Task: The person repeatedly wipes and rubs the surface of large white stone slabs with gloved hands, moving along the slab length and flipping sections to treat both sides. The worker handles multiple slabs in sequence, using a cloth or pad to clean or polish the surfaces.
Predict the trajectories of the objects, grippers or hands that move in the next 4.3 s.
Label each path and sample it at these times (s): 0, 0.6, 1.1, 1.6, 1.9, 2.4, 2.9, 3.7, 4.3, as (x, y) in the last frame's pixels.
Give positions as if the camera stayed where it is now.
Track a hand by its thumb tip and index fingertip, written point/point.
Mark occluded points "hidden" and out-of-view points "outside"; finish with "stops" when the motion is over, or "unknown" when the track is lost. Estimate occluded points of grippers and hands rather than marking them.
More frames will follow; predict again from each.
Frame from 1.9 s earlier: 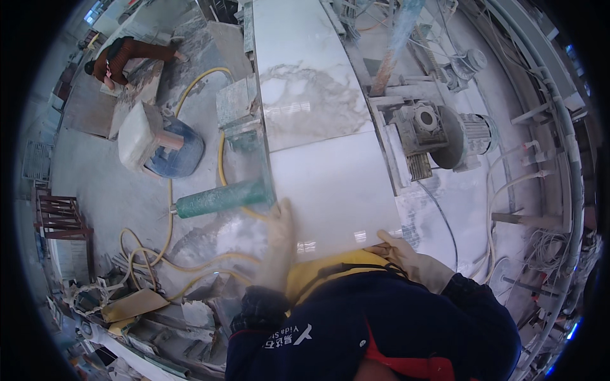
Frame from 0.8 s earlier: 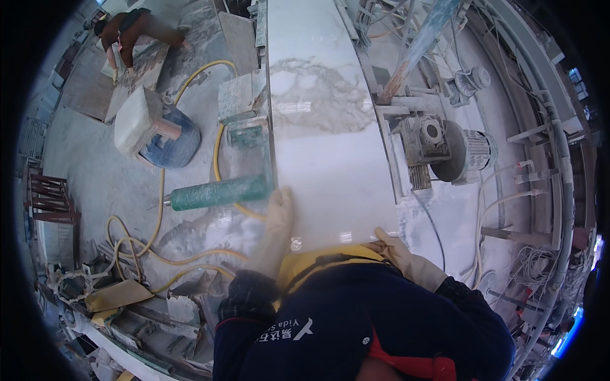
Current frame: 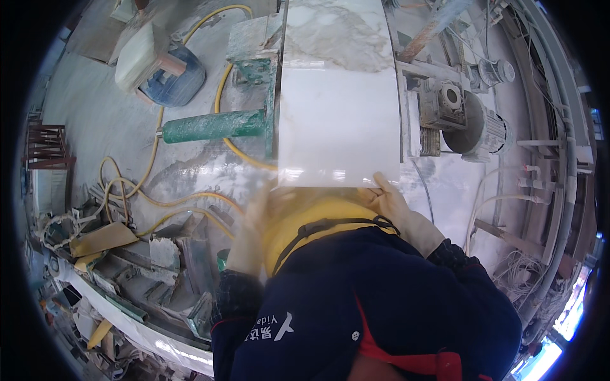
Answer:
plain white stone slab: (339, 127) (340, 124) (339, 122) (337, 119) (341, 117) (341, 111) (323, 111) stops
left hand: (267, 179)/(280, 179) (277, 172)/(289, 173) (281, 166)/(292, 170) (273, 163)/(289, 164) (272, 160)/(287, 160) (272, 156)/(289, 155) (291, 142)/(298, 143) (239, 352)/(235, 351) (209, 337)/(200, 341)
right hand: (376, 175)/(359, 182) (374, 170)/(360, 172) (348, 186)/(345, 185) (324, 163)/(315, 147) (285, 162)/(277, 144) (345, 160)/(339, 146) (395, 176)/(392, 162) (316, 206)/(312, 204) (267, 262)/(268, 256)

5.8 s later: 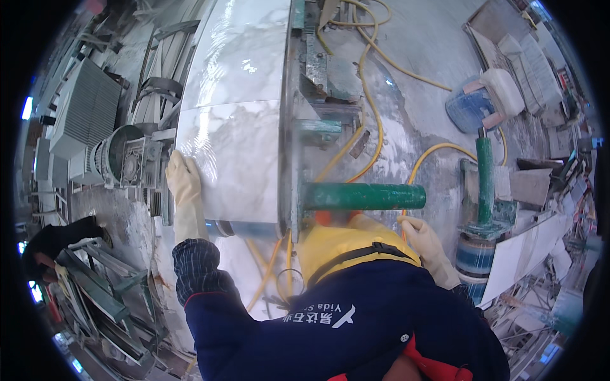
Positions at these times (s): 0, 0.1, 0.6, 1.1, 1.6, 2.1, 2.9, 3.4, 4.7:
grey-veined marble slab: (232, 162) (231, 161) (233, 167) (230, 173) (232, 175) (232, 179) (237, 184) (228, 182) (361, 161)
left hand: (188, 160)/(176, 152) (188, 156)/(175, 148) (188, 158)/(174, 149) (186, 202)/(176, 189) (187, 211)/(175, 200) (202, 151)/(187, 140) (199, 166)/(184, 154) (195, 227)/(185, 233) (301, 159)/(290, 151)
right hand: (405, 222)/(399, 221) (405, 226)/(399, 224) (404, 224)/(398, 222) (398, 221)/(393, 219) (394, 219)/(389, 216) (399, 223)/(395, 222) (376, 203)/(373, 199) (289, 168)/(289, 153) (370, 216)/(360, 199)

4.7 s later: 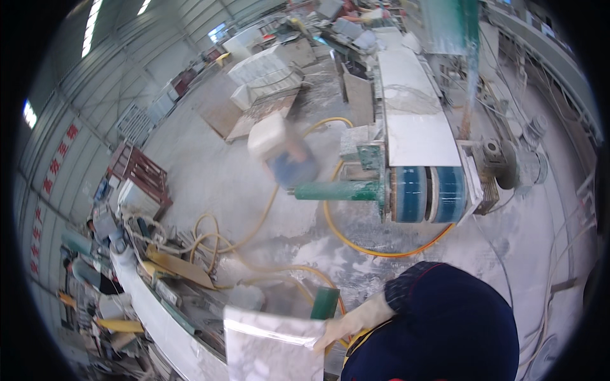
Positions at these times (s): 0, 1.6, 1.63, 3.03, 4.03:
grey-veined marble slab: (274, 345) (425, 206) (425, 206) (426, 190) (416, 189)
left hand: (272, 370)/(270, 370) (385, 205)/(387, 216) (385, 205)/(388, 216) (392, 222)/(393, 231) (352, 280)/(356, 284)
right hand: (314, 350)/(306, 348) (452, 234)/(439, 246) (452, 234)/(439, 245) (424, 167)/(428, 152) (421, 161)/(425, 145)

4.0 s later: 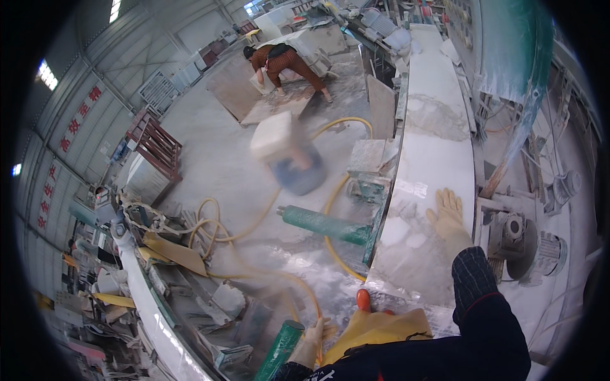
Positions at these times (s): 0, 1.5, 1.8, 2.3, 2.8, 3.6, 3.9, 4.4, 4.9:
grey-veined marble slab: (415, 243) (416, 243) (418, 237) (424, 229) (422, 232) stops
left hand: (324, 316)/(329, 318) (309, 348)/(312, 348) (310, 350)/(313, 349) (308, 349)/(311, 348) (311, 356)/(314, 356) (311, 359)/(314, 357) (312, 360)/(314, 359) (316, 354)/(320, 353) outside
right hand: (430, 212)/(440, 192) (434, 205)/(442, 184) (432, 202)/(440, 183) (430, 199)/(440, 181) unknown

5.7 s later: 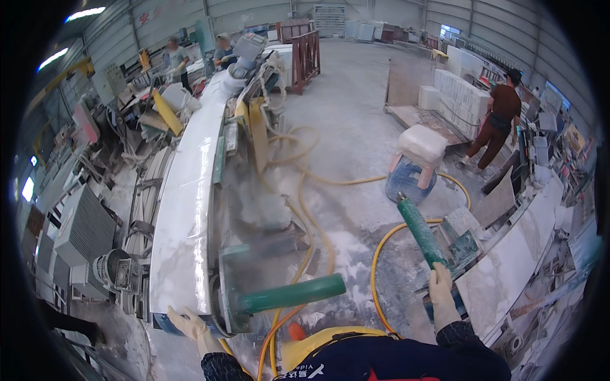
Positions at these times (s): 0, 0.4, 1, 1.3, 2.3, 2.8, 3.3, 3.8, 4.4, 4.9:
grey-veined marble slab: (181, 276) (181, 276) (181, 276) (181, 276) (178, 282) (178, 284) (176, 287) (174, 290) (172, 300) (207, 282)
left hand: (183, 309)/(169, 307) (190, 306)/(181, 300) (191, 309)/(180, 302) (187, 309)/(176, 306) (184, 316)/(176, 315) (187, 319)/(177, 317) (188, 321)/(178, 319) (192, 323)/(180, 324) (195, 330)/(196, 331) (190, 308)/(195, 304)
right hand: (435, 274)/(437, 267) (401, 306)/(403, 307) (388, 281)/(389, 285) (383, 284)/(385, 286) (373, 294)/(372, 298) (373, 291)/(372, 295) (380, 258)/(382, 261) (228, 258)/(228, 250) (196, 295)/(207, 295) (244, 294)/(248, 303)

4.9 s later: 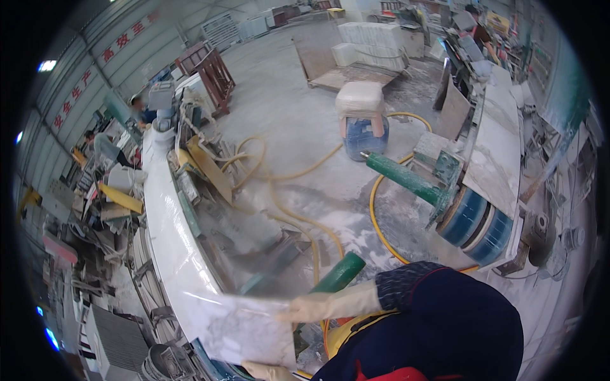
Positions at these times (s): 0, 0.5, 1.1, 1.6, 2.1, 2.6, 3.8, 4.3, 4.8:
grey-veined marble slab: (243, 329) (432, 229) (473, 235) (474, 232) (471, 231) (476, 225) (469, 228) stops
left hand: (244, 358)/(246, 351) (379, 235)/(380, 237) (442, 214)/(440, 221) (443, 209)/(439, 214) (442, 212)/(439, 216) (447, 214)/(440, 218) (386, 242)/(387, 247) (354, 273)/(356, 278) (358, 267)/(358, 270)
right hand: (280, 319)/(289, 324) (463, 272)/(453, 286) (476, 288)/(467, 291) (481, 278)/(472, 282) (483, 284)/(477, 286) (490, 212)/(497, 199) (486, 200)/(493, 186) (489, 194)/(493, 182) (489, 192)/(490, 186)

